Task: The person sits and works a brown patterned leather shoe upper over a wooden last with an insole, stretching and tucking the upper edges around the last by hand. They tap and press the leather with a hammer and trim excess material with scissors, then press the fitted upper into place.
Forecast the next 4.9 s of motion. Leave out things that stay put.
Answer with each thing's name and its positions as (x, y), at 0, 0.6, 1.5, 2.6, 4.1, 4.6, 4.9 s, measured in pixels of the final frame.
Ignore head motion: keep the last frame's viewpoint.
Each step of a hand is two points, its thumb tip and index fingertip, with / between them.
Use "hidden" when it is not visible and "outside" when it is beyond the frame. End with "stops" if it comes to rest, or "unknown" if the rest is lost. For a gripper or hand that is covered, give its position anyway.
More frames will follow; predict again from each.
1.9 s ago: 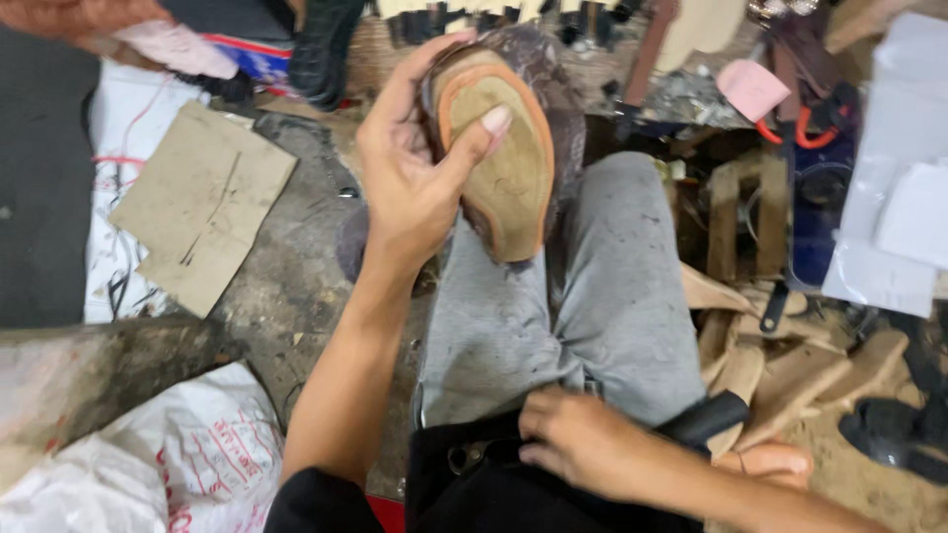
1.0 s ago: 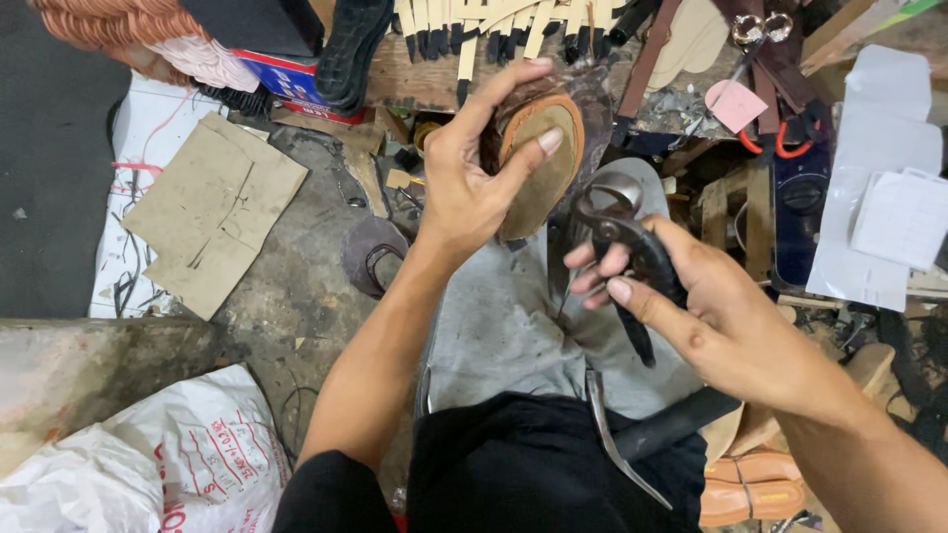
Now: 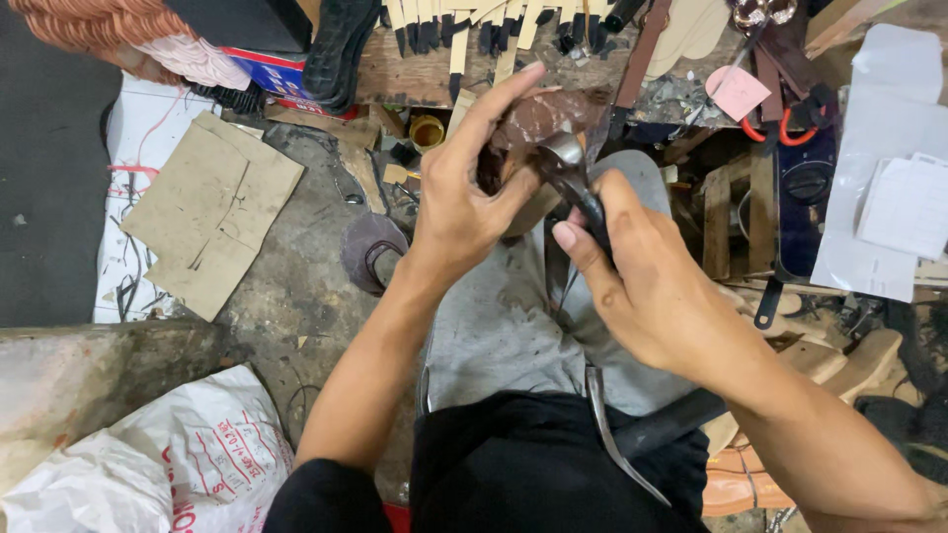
wooden shoe last with brown upper: (541, 148) (527, 150) (574, 274) (570, 267) (517, 206) stops
black metal pincers: (581, 192) (558, 217) (713, 272) (572, 452) stops
left hand: (531, 170)/(532, 76) (507, 128)/(513, 62) (585, 245)/(581, 190) (551, 261)/(528, 188) (516, 206)/(502, 169) (499, 220)/(491, 186) (507, 224)/(495, 192)
right hand: (560, 230)/(585, 211) (561, 268)/(571, 246) (654, 253)/(651, 238) (668, 312)/(649, 269) (568, 317)/(614, 305) (572, 315)/(614, 309) (572, 311)/(619, 302)

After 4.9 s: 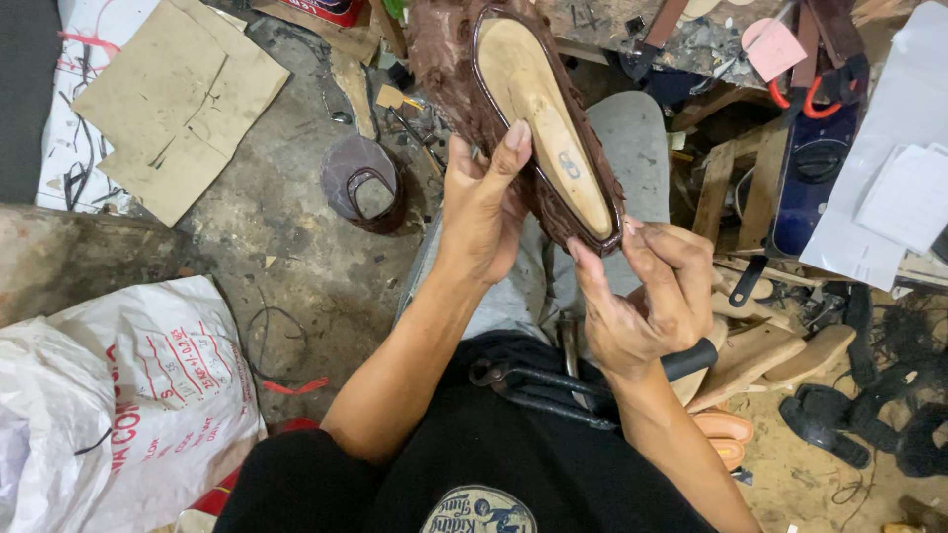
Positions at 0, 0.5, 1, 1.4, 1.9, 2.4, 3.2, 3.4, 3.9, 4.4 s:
wooden shoe last with brown upper: (526, 111) (518, 120) (527, 266) (558, 348) (570, 353) (578, 359) (567, 236) (567, 230) (564, 274) (555, 295)
left hand: (518, 135)/(507, 103) (513, 136)/(509, 104) (519, 341)/(497, 228) (531, 452)/(516, 297) (526, 359)/(510, 287) (518, 308)/(509, 307) (511, 165)/(529, 160) (511, 158)/(533, 148) (513, 212)/(504, 227) (508, 240)/(496, 252)
right hand: (571, 242)/(625, 235) (558, 251)/(609, 237) (603, 422)/(573, 406) (657, 352)/(638, 322) (639, 351)/(641, 316) (657, 332)/(663, 318) (630, 182)/(611, 173) (624, 173)/(609, 164) (624, 220)/(617, 219) (621, 252)/(625, 247)

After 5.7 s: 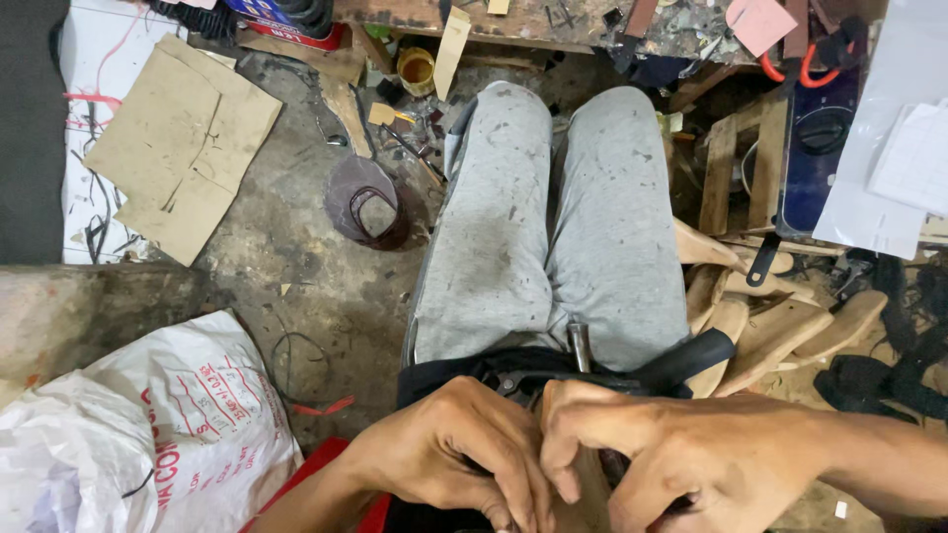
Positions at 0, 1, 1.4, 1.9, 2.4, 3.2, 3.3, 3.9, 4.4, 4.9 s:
wooden shoe last with brown upper: (581, 496) (624, 359) (637, 433) (566, 288) (555, 285) (548, 246) (564, 261) (588, 235) (585, 240) (589, 296)
left hand: (516, 532)/(509, 523) (570, 362)/(560, 353) (589, 488)/(613, 352) (564, 315)/(536, 230) (538, 301)/(519, 229) (507, 198)/(524, 189) (501, 208)/(548, 211) (594, 297)/(602, 171) (589, 287)/(598, 197) (599, 347)/(568, 235)
right hand: outside (721, 336)/(658, 209) (787, 489)/(687, 263) (649, 203)/(628, 160) (608, 238)/(592, 230) (575, 370)/(569, 383) (599, 373)/(612, 357) (590, 290)/(615, 186) (593, 272)/(614, 200) (625, 326)/(667, 263)

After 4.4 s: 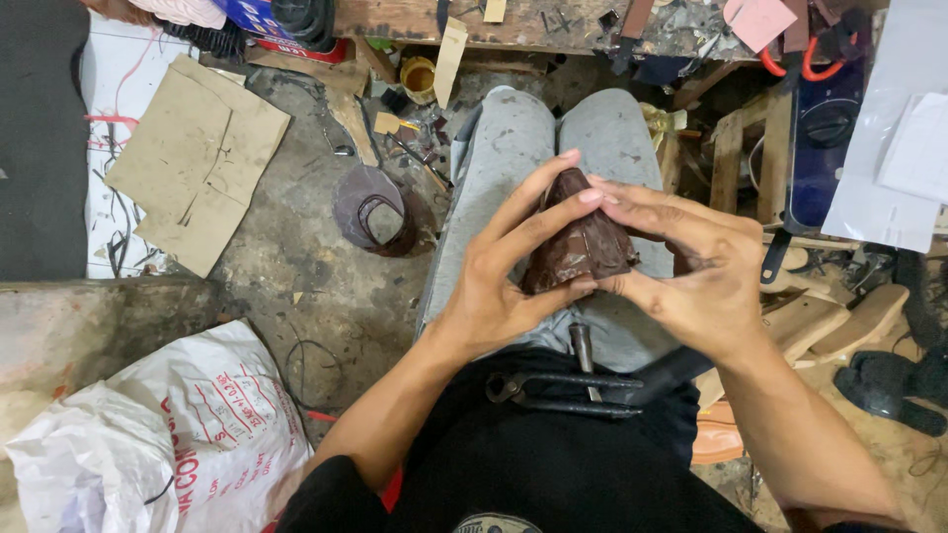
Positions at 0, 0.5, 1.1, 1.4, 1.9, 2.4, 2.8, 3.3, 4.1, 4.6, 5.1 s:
wooden shoe last with brown upper: (581, 244) (582, 300) (576, 248) (559, 261) (552, 264) (554, 266) (559, 270) (537, 262) (539, 228) (555, 280) (562, 281)
left hand: (587, 290)/(591, 201) (595, 350)/(550, 242) (591, 264)/(608, 160) (576, 256)/(588, 175) (570, 251)/(579, 179) (562, 276)/(567, 205) (569, 250)/(567, 181) (551, 248)/(548, 180) (543, 265)/(520, 158) (569, 322)/(527, 210) (501, 273)/(537, 252)
right hand: (590, 275)/(608, 204) (621, 329)/(658, 265) (588, 239)/(605, 171) (595, 221)/(591, 187) (595, 214)/(578, 193) (589, 260)/(574, 190) (565, 208)/(548, 190) (545, 222)/(523, 198) (552, 257)/(572, 123) (586, 328)/(621, 270) (603, 360)/(629, 328)

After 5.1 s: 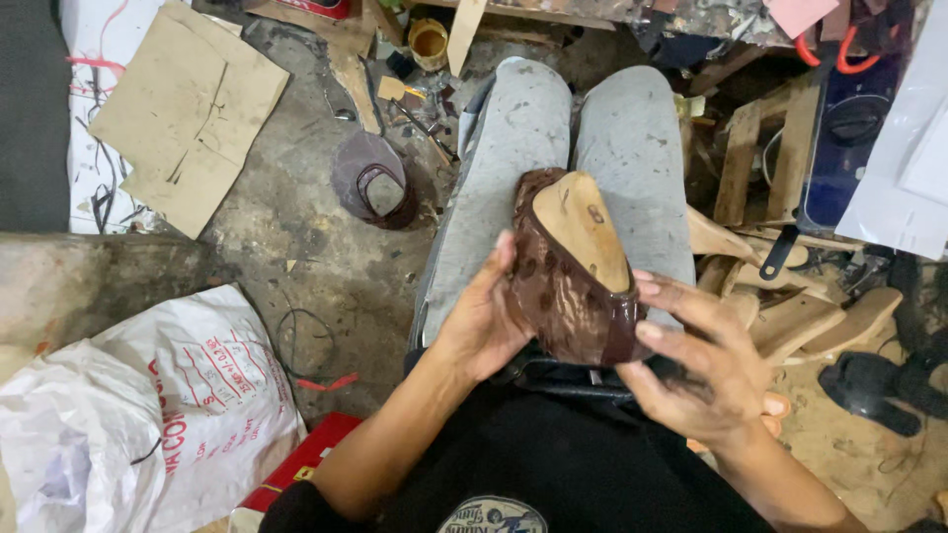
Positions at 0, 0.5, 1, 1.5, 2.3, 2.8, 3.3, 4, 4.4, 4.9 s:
wooden shoe last with brown upper: (575, 266) (548, 181) (581, 198) (607, 217) (600, 218) (579, 282) (571, 315) (570, 315) (556, 272) (591, 131)
black metal pincers: (575, 382) (575, 382) (575, 382) (575, 382) (575, 382) (575, 382) (575, 382) (575, 382) (575, 382) (534, 377)
left hand: (511, 254)/(546, 235) (536, 243)/(521, 156) (493, 187)/(505, 144) (584, 199)/(580, 140) (576, 199)/(551, 117) (574, 319)/(565, 224) (581, 334)/(571, 253) (563, 302)/(566, 251) (566, 276)/(558, 201) (652, 190)/(664, 129)
right hand: (613, 350)/(645, 321) (591, 341)/(625, 315) (622, 271)/(627, 236) (652, 245)/(601, 222) (664, 238)/(632, 210) (665, 278)/(631, 248) (629, 312)/(593, 291) (620, 306)/(623, 300) (640, 278)/(649, 246) (536, 389)/(544, 354)

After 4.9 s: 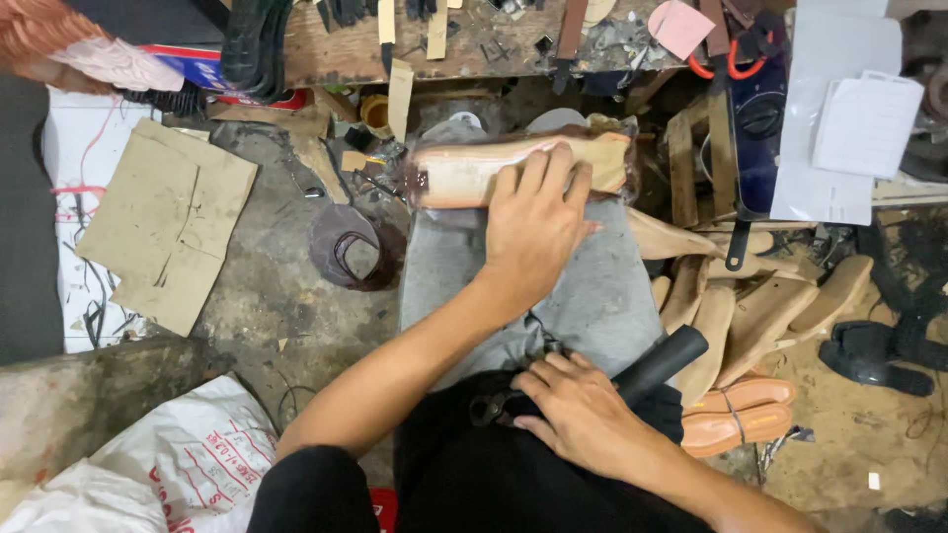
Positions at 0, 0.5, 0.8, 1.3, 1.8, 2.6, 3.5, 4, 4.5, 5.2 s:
wooden shoe last with brown upper: (518, 173) (524, 194) (520, 197) (520, 206) (517, 216) (520, 222) (525, 166) (523, 173) (519, 180) (518, 179)
black metal pincers: (518, 410) (634, 284) (613, 269) (606, 270) (597, 279) (607, 277) (585, 164) (594, 183) (619, 209) (611, 154)
left hand: (586, 214)/(580, 161) (553, 203)/(559, 156) (546, 188)/(552, 163) (556, 223)/(559, 175) (549, 234)/(557, 190) (551, 240)/(564, 209) (556, 190)/(561, 135) (548, 194)/(564, 134) (575, 167)/(575, 132) (563, 187)/(582, 111)
right hand: (523, 421)/(524, 385) (603, 279)/(611, 270) (589, 262)/(602, 252) (592, 278)/(588, 270) (593, 286)/(593, 274) (603, 301)/(606, 285) (587, 220)/(607, 213) (589, 228)/(613, 216) (605, 238)/(626, 229) (600, 187)/(604, 194)

